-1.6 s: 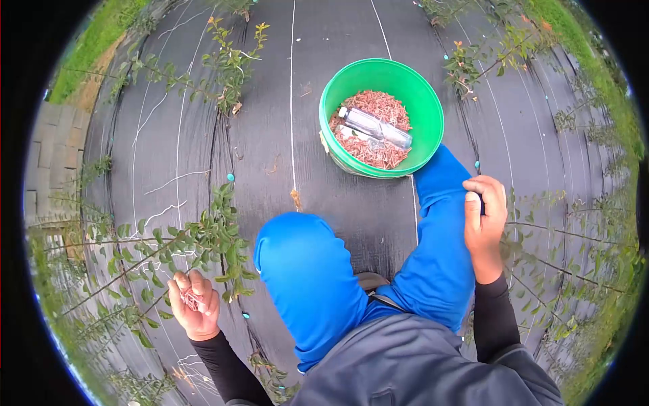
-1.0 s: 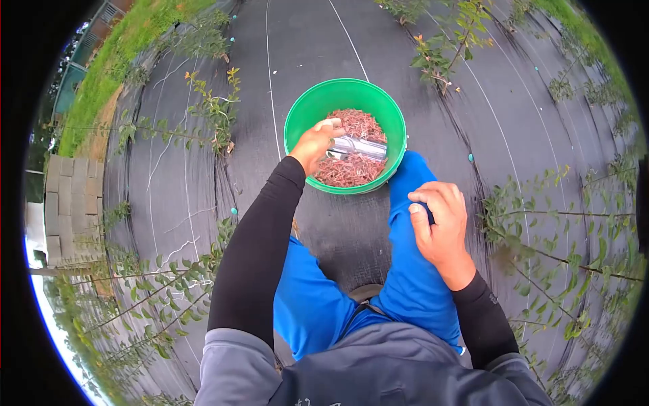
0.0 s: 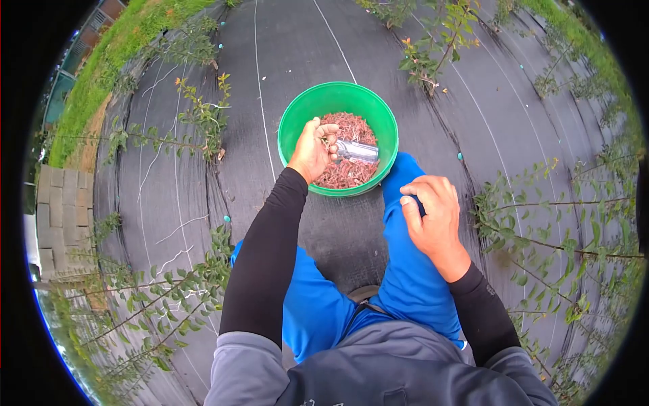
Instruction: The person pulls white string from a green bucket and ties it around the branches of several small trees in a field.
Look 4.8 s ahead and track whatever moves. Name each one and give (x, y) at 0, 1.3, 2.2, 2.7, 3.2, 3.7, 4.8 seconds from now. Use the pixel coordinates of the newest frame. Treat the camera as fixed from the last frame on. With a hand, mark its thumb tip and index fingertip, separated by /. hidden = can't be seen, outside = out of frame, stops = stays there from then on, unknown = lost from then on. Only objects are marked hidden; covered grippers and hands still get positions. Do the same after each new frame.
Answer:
left hand: (319, 119)/(337, 128) (244, 361)/(241, 358) (232, 271)/(231, 267) (243, 265)/(243, 263) (233, 270)/(234, 263) (233, 272)/(236, 265) (248, 281)/(254, 283)
right hand: (409, 199)/(410, 192) (392, 199)/(388, 190) (386, 203)/(380, 190) (383, 202)/(378, 190) unknown

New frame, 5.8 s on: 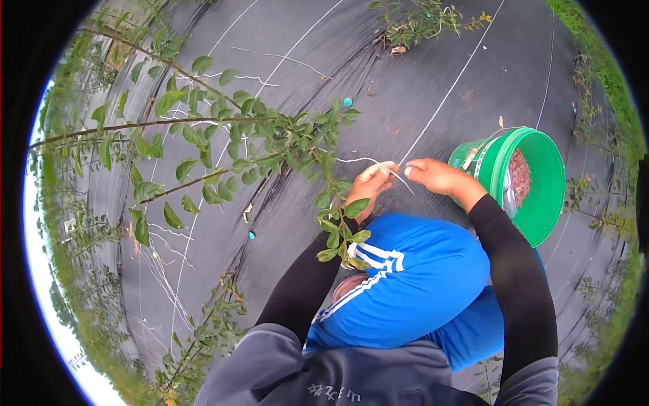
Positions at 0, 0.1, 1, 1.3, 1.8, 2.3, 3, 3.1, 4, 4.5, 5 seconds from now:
long stiff white string: (373, 161) (367, 164) (346, 166) (345, 155) (368, 203) (373, 207) (383, 215) (379, 214) (338, 304) (301, 372) hidden
left hand: (382, 170)/(388, 164) (378, 174)/(384, 167) (302, 147)/(305, 141) (305, 135)/(310, 125) (339, 166)/(344, 166) (330, 171)/(337, 167) (306, 202)/(311, 200) (305, 210)/(309, 207) unknown
right hand: (412, 172)/(410, 168) (395, 172)/(387, 179) (373, 192)/(369, 194) (381, 181)/(376, 184) (422, 236)/(417, 239) (444, 251)/(438, 248) (480, 239)/(482, 231) (479, 233)/(481, 226) unknown

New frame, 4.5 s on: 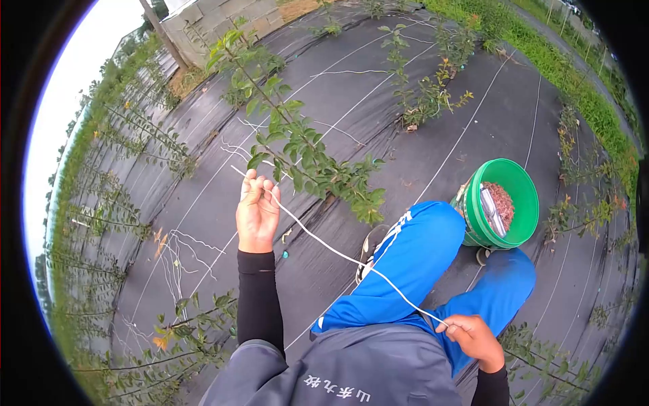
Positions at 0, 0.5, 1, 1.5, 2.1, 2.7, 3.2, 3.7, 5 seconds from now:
long stiff white string: (340, 254) (398, 67) hidden hidden hidden hidden hidden hidden hidden
left hand: (253, 180)/(250, 171) (222, 199)/(216, 182) (419, 227)/(427, 204) (387, 222)/(401, 197) (278, 159)/(277, 153) (244, 149)/(245, 142) (278, 228)/(280, 227) (461, 199)/(464, 177) unknown
right hand: (449, 327)/(443, 331) (496, 182)/(491, 168) (410, 295)/(421, 229) (494, 245)/(493, 240) (498, 255)/(500, 251) (493, 256)/(498, 247) (479, 265)/(484, 258) (500, 235)/(489, 241) unknown

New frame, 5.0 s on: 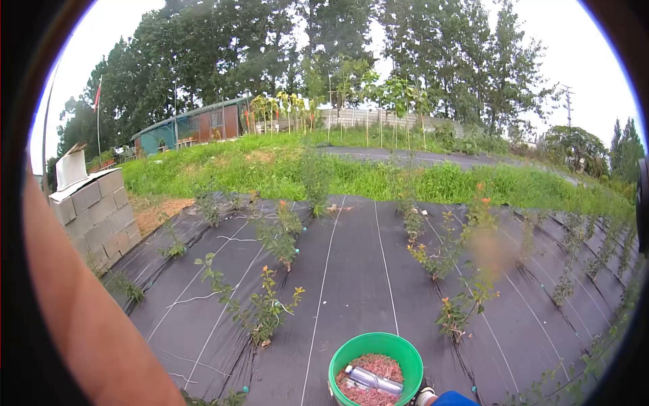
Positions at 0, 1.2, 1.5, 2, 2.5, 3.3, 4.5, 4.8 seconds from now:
green plastic bucket: (375, 373) (375, 373) (376, 375) (371, 363) (353, 299) (350, 287) (355, 284) (355, 284)

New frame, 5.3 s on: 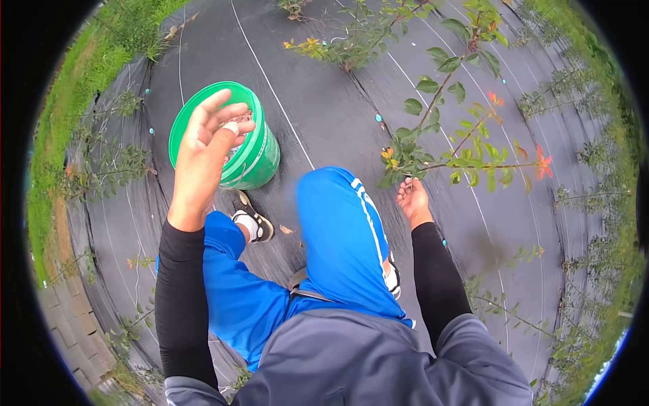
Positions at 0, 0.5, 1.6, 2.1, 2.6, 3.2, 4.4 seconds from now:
left hand: (233, 127)/(231, 96) (263, 105)/(265, 77) (193, 198)/(193, 179) (226, 160)/(221, 148) (228, 140)/(222, 139) (227, 131)/(222, 134) (228, 128)/(228, 135)
right hand: (412, 180)/(407, 180) (419, 160)/(408, 168) (421, 199)/(414, 197) (425, 177)/(421, 180) (431, 174)/(427, 177) (410, 166)/(408, 166) (398, 174)/(391, 173)

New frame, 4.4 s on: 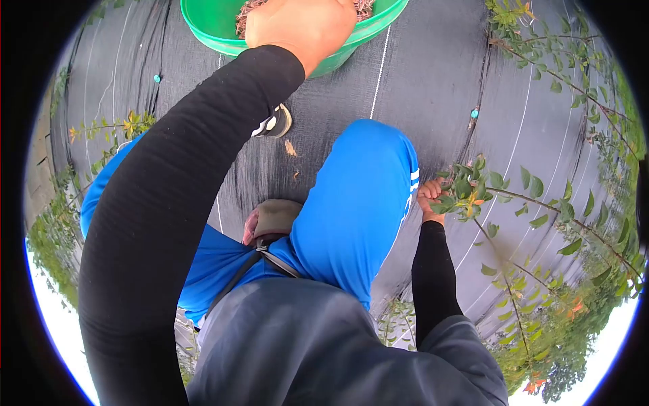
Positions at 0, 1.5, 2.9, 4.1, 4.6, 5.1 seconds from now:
left hand: outside/(318, 2) outside/(326, 2) outside/(324, 4) outside outside outside
right hand: (448, 189)/(443, 181) (467, 141)/(473, 141) (458, 163)/(455, 158) (485, 175)/(484, 175) (480, 180)/(482, 177) (478, 182)/(478, 178)

